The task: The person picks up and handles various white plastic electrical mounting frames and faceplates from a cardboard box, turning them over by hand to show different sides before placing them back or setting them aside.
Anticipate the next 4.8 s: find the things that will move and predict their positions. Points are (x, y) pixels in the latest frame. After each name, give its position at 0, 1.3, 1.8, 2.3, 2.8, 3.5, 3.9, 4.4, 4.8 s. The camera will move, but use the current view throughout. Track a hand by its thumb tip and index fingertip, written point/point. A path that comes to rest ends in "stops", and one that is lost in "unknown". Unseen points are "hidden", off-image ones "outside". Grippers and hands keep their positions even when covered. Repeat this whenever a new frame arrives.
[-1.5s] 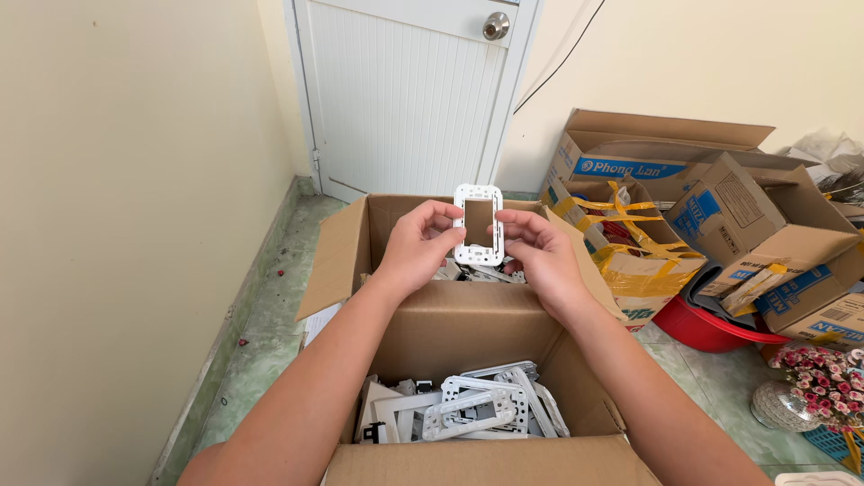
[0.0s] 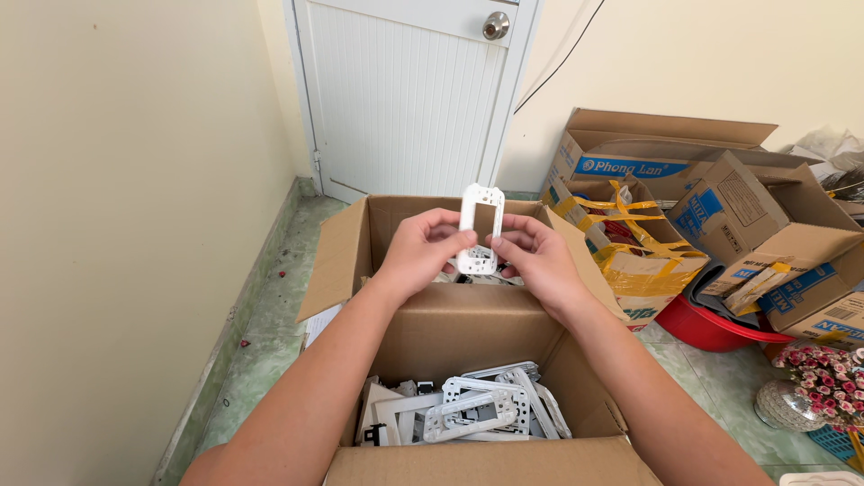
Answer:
left hand: (478, 237)/(472, 222) (468, 232)/(470, 222) (463, 239)/(454, 213) (459, 240)/(468, 229) (459, 234)/(459, 216) (456, 210)/(465, 228) (465, 234)/(456, 216) (489, 243)/(479, 219) (466, 239)/(465, 225)
right hand: (493, 244)/(496, 222) (516, 224)/(499, 222) (493, 241)/(505, 223) (490, 244)/(498, 232) (498, 235)/(508, 224) (497, 236)/(494, 227) (491, 241)/(499, 229) (490, 248)/(501, 227) (482, 249)/(492, 229)

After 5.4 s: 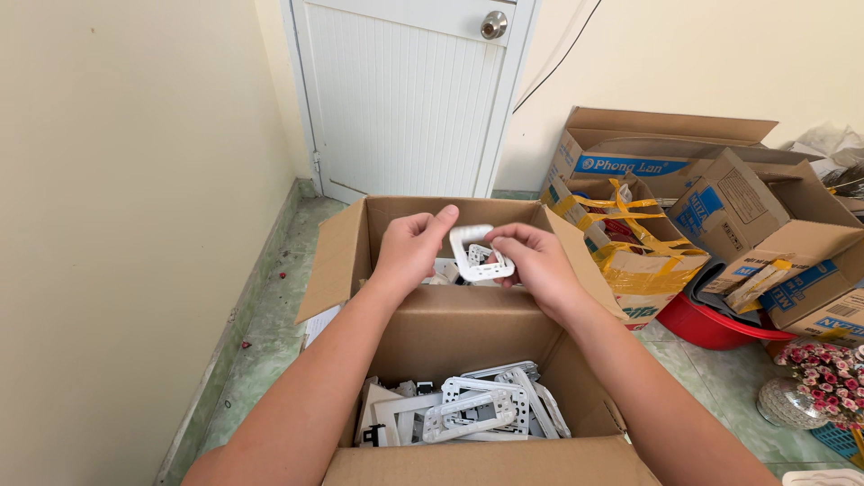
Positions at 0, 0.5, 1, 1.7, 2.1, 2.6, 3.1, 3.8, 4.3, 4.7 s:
white plastic mounting frame: (481, 252) (493, 273) stops
white plastic mounting frame with notched corners: (486, 404) (486, 404) (482, 400) (484, 225) (472, 216) (472, 218) (477, 219) (475, 223) (475, 226) (471, 228)
left hand: (456, 211)/(444, 248) (461, 222)/(456, 244) (472, 237)/(455, 259) (477, 231)/(474, 240) (460, 227)/(463, 227) (456, 230)/(462, 217) (453, 227)/(459, 218) (455, 234)/(453, 219) (447, 204)/(460, 232) (451, 228)/(456, 223)
right hand: (496, 240)/(488, 237) (484, 252)/(474, 243) (484, 398)/(482, 391) (498, 216)/(483, 213) (487, 222)/(482, 213) (487, 226)/(487, 214) (485, 230)/(490, 217) (498, 231)/(496, 215) (492, 230)/(489, 222) (499, 228)/(487, 220)

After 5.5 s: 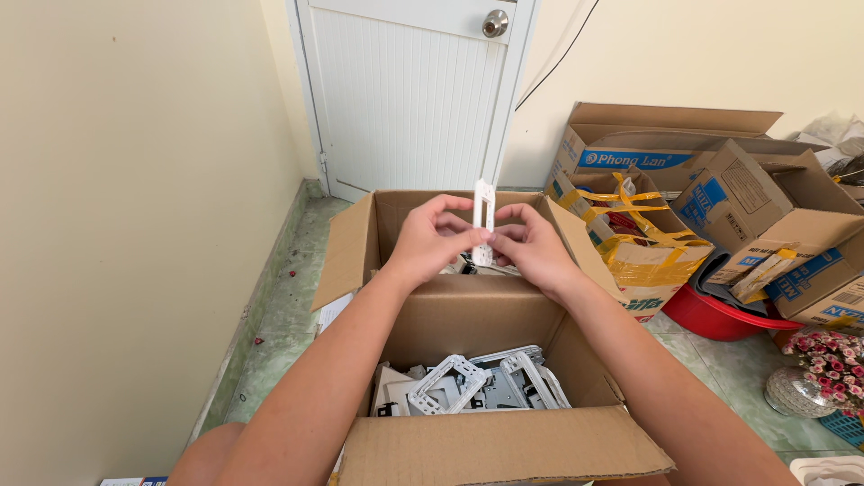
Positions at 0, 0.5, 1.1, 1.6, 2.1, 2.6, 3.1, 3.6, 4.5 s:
left hand: (488, 236)/(473, 206) (463, 232)/(456, 213) (466, 221)/(464, 212) (458, 216)/(469, 206) (467, 226)/(470, 210) (469, 225)/(472, 208) (457, 206)/(466, 209) (462, 223)/(459, 207) (486, 237)/(478, 216)
right hand: (489, 238)/(496, 218) (492, 230)/(494, 208) (498, 222)/(497, 212) (510, 213)/(500, 212) (491, 228)/(498, 213) (493, 225)/(499, 212) (497, 228)/(497, 212) (501, 217)/(497, 214) (492, 232)/(498, 215)

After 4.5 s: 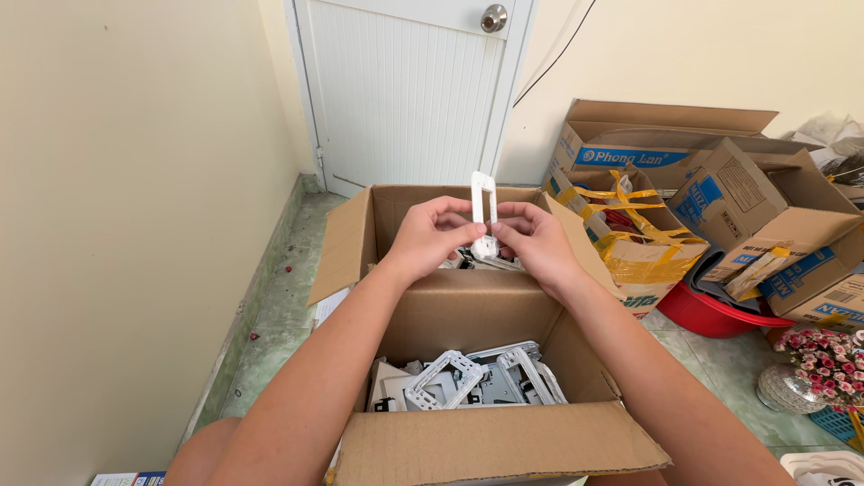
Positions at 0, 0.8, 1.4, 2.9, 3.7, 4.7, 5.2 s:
left hand: (485, 232)/(477, 211) (476, 233)/(482, 216) (464, 218)/(470, 208) (463, 219)/(459, 202) (466, 204)/(468, 208) (484, 227)/(473, 207) (471, 231)/(474, 215)
right hand: (491, 227)/(497, 210) (474, 246)/(486, 215) (516, 204)/(502, 204) (499, 221)/(508, 207) (510, 215)/(498, 208) (491, 233)/(498, 208) (468, 253)/(479, 214)

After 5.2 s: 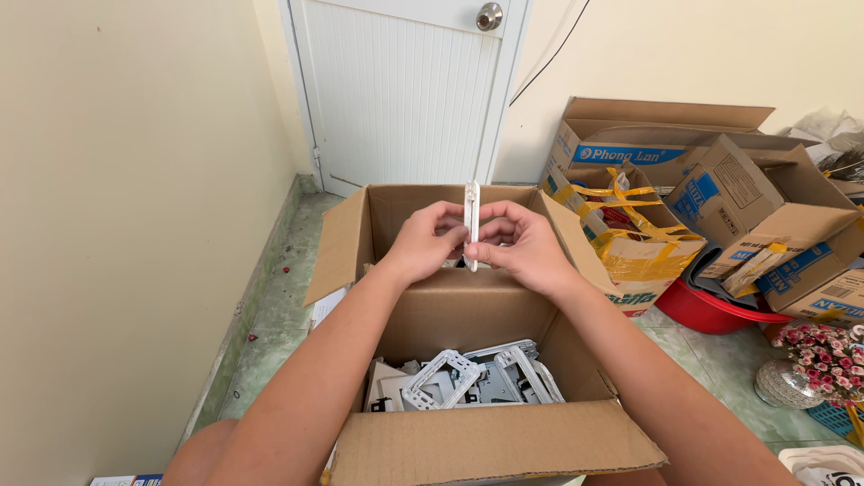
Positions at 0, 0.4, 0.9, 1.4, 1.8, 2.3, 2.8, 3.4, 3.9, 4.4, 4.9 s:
white plastic mounting frame with notched corners: (473, 225) (473, 211) (480, 214) (480, 209) (479, 222) (477, 212) (478, 210) (483, 218) (480, 215) (475, 224) (485, 245)
left hand: (466, 230)/(469, 215) (460, 221)/(456, 207) (450, 213)/(463, 205) (460, 221)/(459, 203) (457, 230)/(463, 215) (459, 221)/(455, 202) (453, 199)/(460, 205) (481, 224)/(474, 199) (482, 221)/(470, 199) (476, 221)/(478, 207) (452, 202)/(448, 225)
right hand: (464, 252)/(475, 213) (484, 218)/(488, 207) (508, 204)/(494, 203) (490, 225)/(500, 203) (485, 229)/(492, 216) (497, 221)/(499, 207) (493, 219)/(490, 209) (488, 232)/(492, 216) (491, 227)/(500, 202) (470, 246)/(480, 202) (497, 232)/(489, 226)

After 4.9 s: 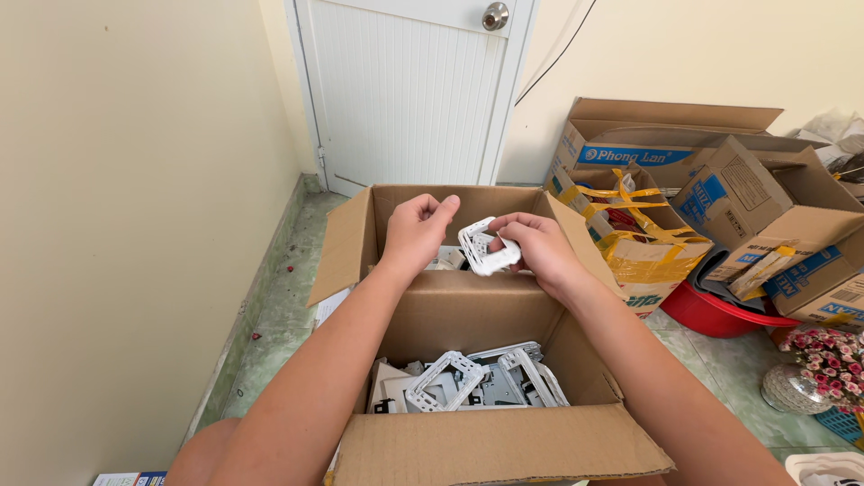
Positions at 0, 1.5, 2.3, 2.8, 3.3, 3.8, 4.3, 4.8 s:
white two-hole faceplate: hidden (469, 240) (480, 209) (490, 212) (481, 204) (485, 204) (479, 211) (483, 221)
left hand: (455, 202)/(451, 225) (429, 179)/(455, 215) (467, 218)/(463, 208) (462, 220)/(466, 209) (462, 219)/(454, 197) (452, 195)/(462, 202) (455, 212)/(452, 195) (490, 236)/(480, 206)
right hand: (500, 232)/(492, 227) (483, 210)/(474, 210) (491, 216)/(490, 203) (491, 219)/(498, 204) (509, 208)/(508, 193) (499, 216)/(495, 198) (495, 221)/(497, 203) (492, 233)/(493, 212)

